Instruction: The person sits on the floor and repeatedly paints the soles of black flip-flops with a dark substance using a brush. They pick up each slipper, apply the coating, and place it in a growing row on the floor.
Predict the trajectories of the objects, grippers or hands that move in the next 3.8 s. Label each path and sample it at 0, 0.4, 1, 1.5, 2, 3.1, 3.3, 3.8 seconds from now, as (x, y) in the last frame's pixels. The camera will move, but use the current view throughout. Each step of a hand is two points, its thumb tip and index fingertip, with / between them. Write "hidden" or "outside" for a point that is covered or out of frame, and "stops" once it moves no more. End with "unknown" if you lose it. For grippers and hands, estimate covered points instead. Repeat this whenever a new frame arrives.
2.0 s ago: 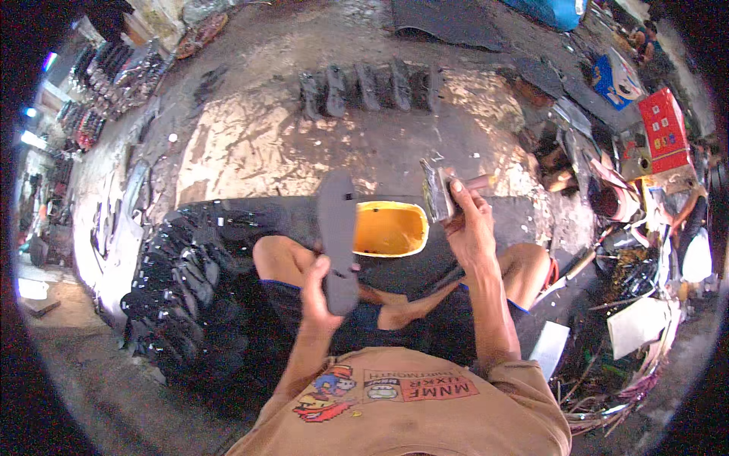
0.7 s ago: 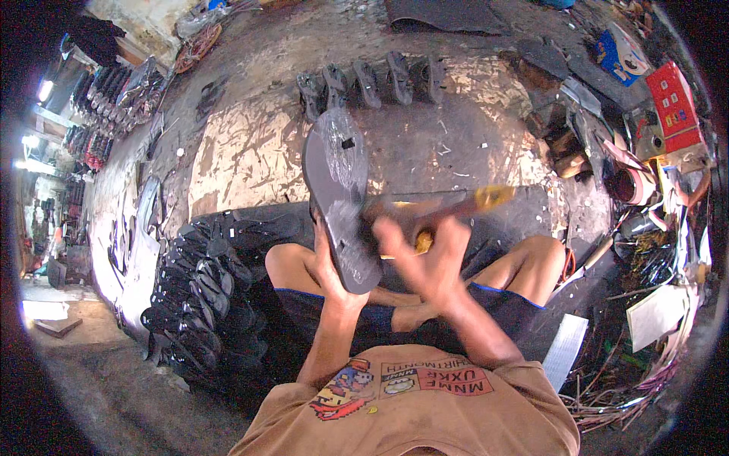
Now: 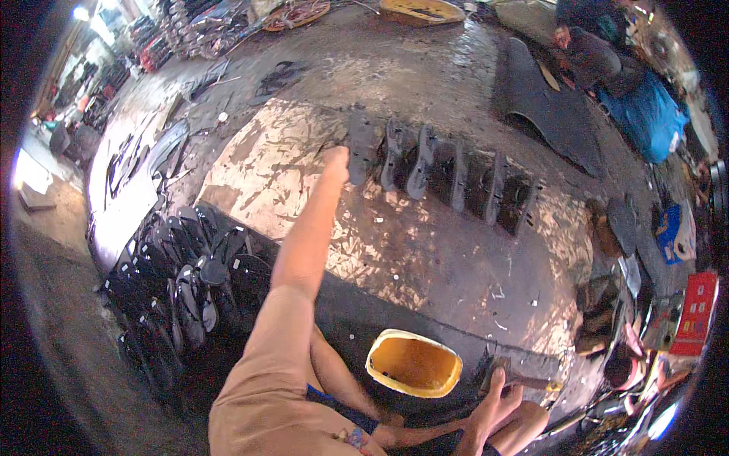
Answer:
wooden-handled paintbrush: (516, 377) (533, 380) (503, 384) (523, 392) (537, 377) (482, 425) (567, 406) (562, 391)
black flip-flop: (360, 148) (380, 153) stops
black flip-flop: hidden hidden (229, 244) (314, 344) (420, 407) (467, 334) (567, 233) (563, 237)
left hand: (346, 153)/(350, 151) (274, 226)/(254, 204) (226, 263)/(216, 247) (299, 364)/(305, 341) (380, 415)/(402, 392) (429, 324)/(452, 291) (550, 228)/(553, 206) (547, 261)/(543, 249)
right hand: (502, 371)/(510, 364) (523, 383)/(538, 385) (501, 385)/(507, 379) (541, 391)/(536, 382) (524, 370)/(527, 355) (473, 423)/(486, 411) (556, 399)/(559, 393) (560, 378)/(556, 374)

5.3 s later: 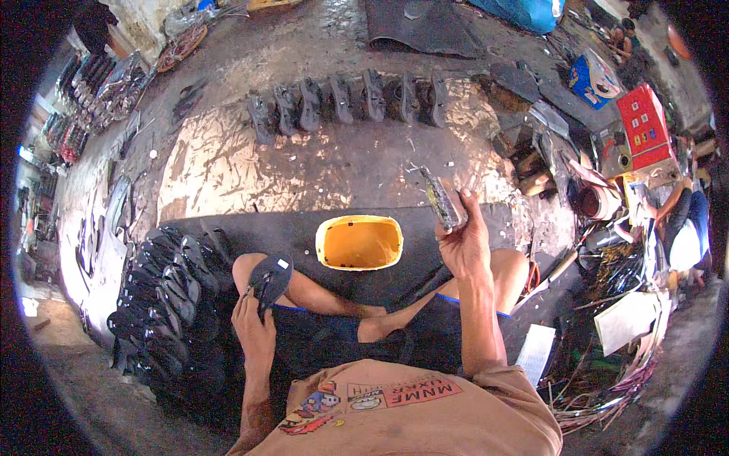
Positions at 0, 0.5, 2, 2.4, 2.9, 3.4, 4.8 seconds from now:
wooden-handled paintbrush: (447, 202) (407, 167) (443, 217) (456, 208) (397, 228) (431, 231) (414, 178)
black flip-flop: (269, 282) (338, 247) (210, 117) (236, 130) stops
black flip-flop: hidden hidden hidden hidden hidden (149, 283) (343, 256)
left hand: (268, 308)/(256, 294) (325, 275)/(337, 255) (209, 130)/(210, 112) (236, 140)/(240, 141) (190, 294)/(169, 292) (161, 307)/(143, 298) (318, 282)/(334, 259)
right hand: (469, 192)/(461, 192) (384, 176)/(393, 175) (417, 222)/(428, 218) (442, 205)/(453, 204) (395, 233)/(402, 227) (422, 237)/(428, 236) (372, 194)/(384, 190)

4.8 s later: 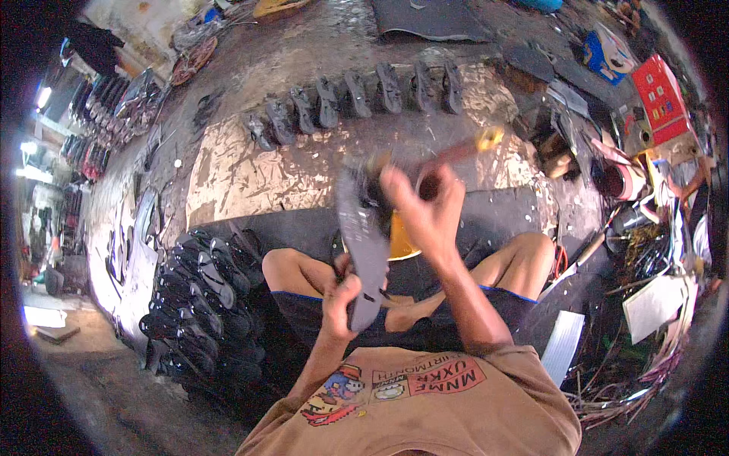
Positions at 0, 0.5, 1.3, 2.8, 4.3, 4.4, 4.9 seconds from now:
wooden-handled paintbrush: (433, 164) (420, 211) (461, 200) (468, 204) (417, 232) (431, 200) (557, 199)
black flip-flop: (362, 243) (331, 199) (227, 146) (240, 143) stops
black flip-flop: hidden hidden hidden (293, 262) (330, 196) (337, 193) (485, 57)
left hand: (344, 272)/(360, 249) (315, 230)/(337, 209) (224, 152)/(228, 149) (299, 289)/(291, 269) (320, 222)/(343, 200) (326, 219)/(347, 200) (481, 65)/(480, 60)
right hand: (392, 182)/(405, 178) (363, 240)/(382, 224) (445, 200)/(459, 196) (479, 192)/(470, 192) (376, 231)/(393, 217) (398, 202)/(415, 197) (542, 184)/(548, 186)

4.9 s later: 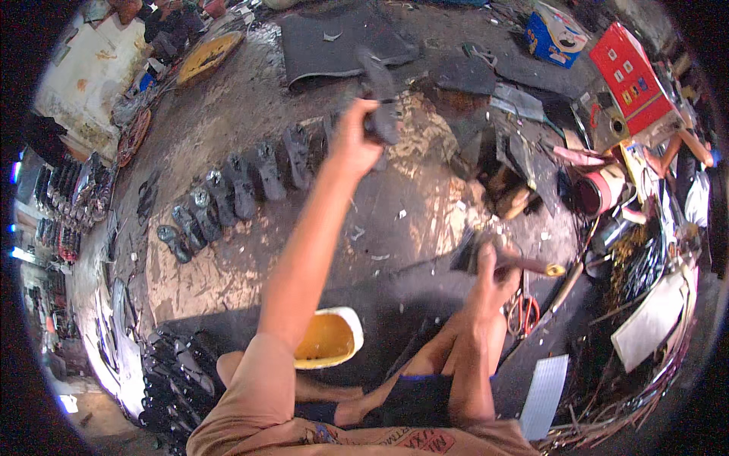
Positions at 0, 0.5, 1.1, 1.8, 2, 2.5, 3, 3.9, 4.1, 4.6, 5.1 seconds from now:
wooden-handled paintbrush: (503, 260) (488, 244) (324, 334) (362, 302) (291, 326) (300, 303) (307, 364) (376, 280) (376, 260) (334, 328) (383, 329)
black flip-flop: (378, 97) (395, 109) (407, 120) stops
black flip-flop: hidden hidden (186, 368) (233, 379) (251, 382) (274, 381) (218, 369) (153, 267) stops
black flip-flop: hidden hidden hidden hidden hidden hidden hidden hidden hidden (196, 349) (252, 387)
left hand: (371, 113)/(371, 104) (368, 221)/(359, 199) (209, 376)/(189, 380) (249, 390)/(251, 370) (264, 391)/(270, 364) (270, 400)/(287, 376) (226, 374)/(244, 347) (156, 272)/(158, 267) (161, 285)/(165, 283) (215, 362)/(198, 358) (252, 414)/(236, 402)
right hand: (480, 249)/(490, 244) (477, 244)/(485, 243) (330, 339)/(333, 330) (357, 310)/(360, 290) (273, 336)/(277, 315) (261, 330)/(282, 313) (263, 391)/(278, 370) (358, 281)/(381, 269) (363, 263)/(383, 255) (334, 334)/(337, 324) (375, 331)/(386, 324)

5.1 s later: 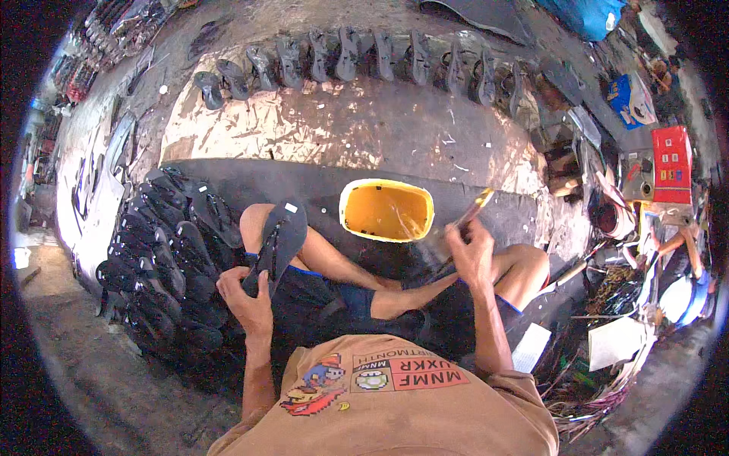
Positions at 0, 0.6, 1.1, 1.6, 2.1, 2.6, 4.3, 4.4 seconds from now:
wooden-handled paintbrush: (458, 227) (470, 183) (461, 181) (450, 206) (454, 172) (482, 179) (473, 229) (489, 219)
black flip-flop: (277, 245) (323, 209) (349, 204) (339, 163) (330, 160) (162, 81) (191, 102) (191, 102)
left hand: (261, 278)/(249, 258) (304, 244)/(319, 225) (336, 247)/(358, 220) (303, 208)/(346, 184) (310, 189)/(341, 167) (151, 97)/(156, 91) (105, 265)/(93, 273) (103, 260)/(91, 266)
right hand: (454, 224)/(458, 224) (490, 183)/(479, 177) (433, 170)/(445, 173) (402, 216)/(416, 203) (420, 172)/(433, 172) (466, 173)/(479, 173) (477, 221)/(472, 219) (490, 213)/(484, 210)

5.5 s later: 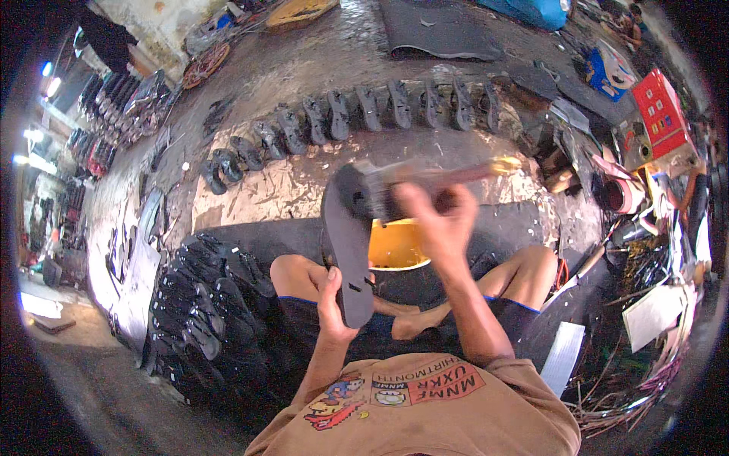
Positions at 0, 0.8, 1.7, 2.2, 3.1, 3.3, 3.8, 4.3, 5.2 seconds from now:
wooden-handled paintbrush: (424, 182) (428, 221) (483, 218) (508, 215) (460, 249) (487, 222) (456, 195) (425, 220) (431, 231)
black flip-flop: (349, 244) (347, 212) (251, 194) (268, 198) stops
black flip-flop: hidden hidden hidden hidden (147, 310) (175, 267) (325, 259) (361, 248) (327, 212)
left hand: (333, 272)/(358, 257) (315, 244)/(343, 224) (257, 212)/(256, 200) (174, 288)/(156, 298) (162, 311)/(139, 316) (187, 294)/(161, 285) (324, 283)/(327, 272) (356, 277)/(368, 257) (306, 231)/(328, 217)
right hand: (413, 185)/(418, 181) (399, 227)/(410, 214) (470, 215)/(478, 211) (482, 211)/(501, 216) (458, 248)/(462, 246) (483, 220)/(478, 222) (471, 188)/(462, 184) (396, 215)/(407, 208) (389, 239)/(406, 229)

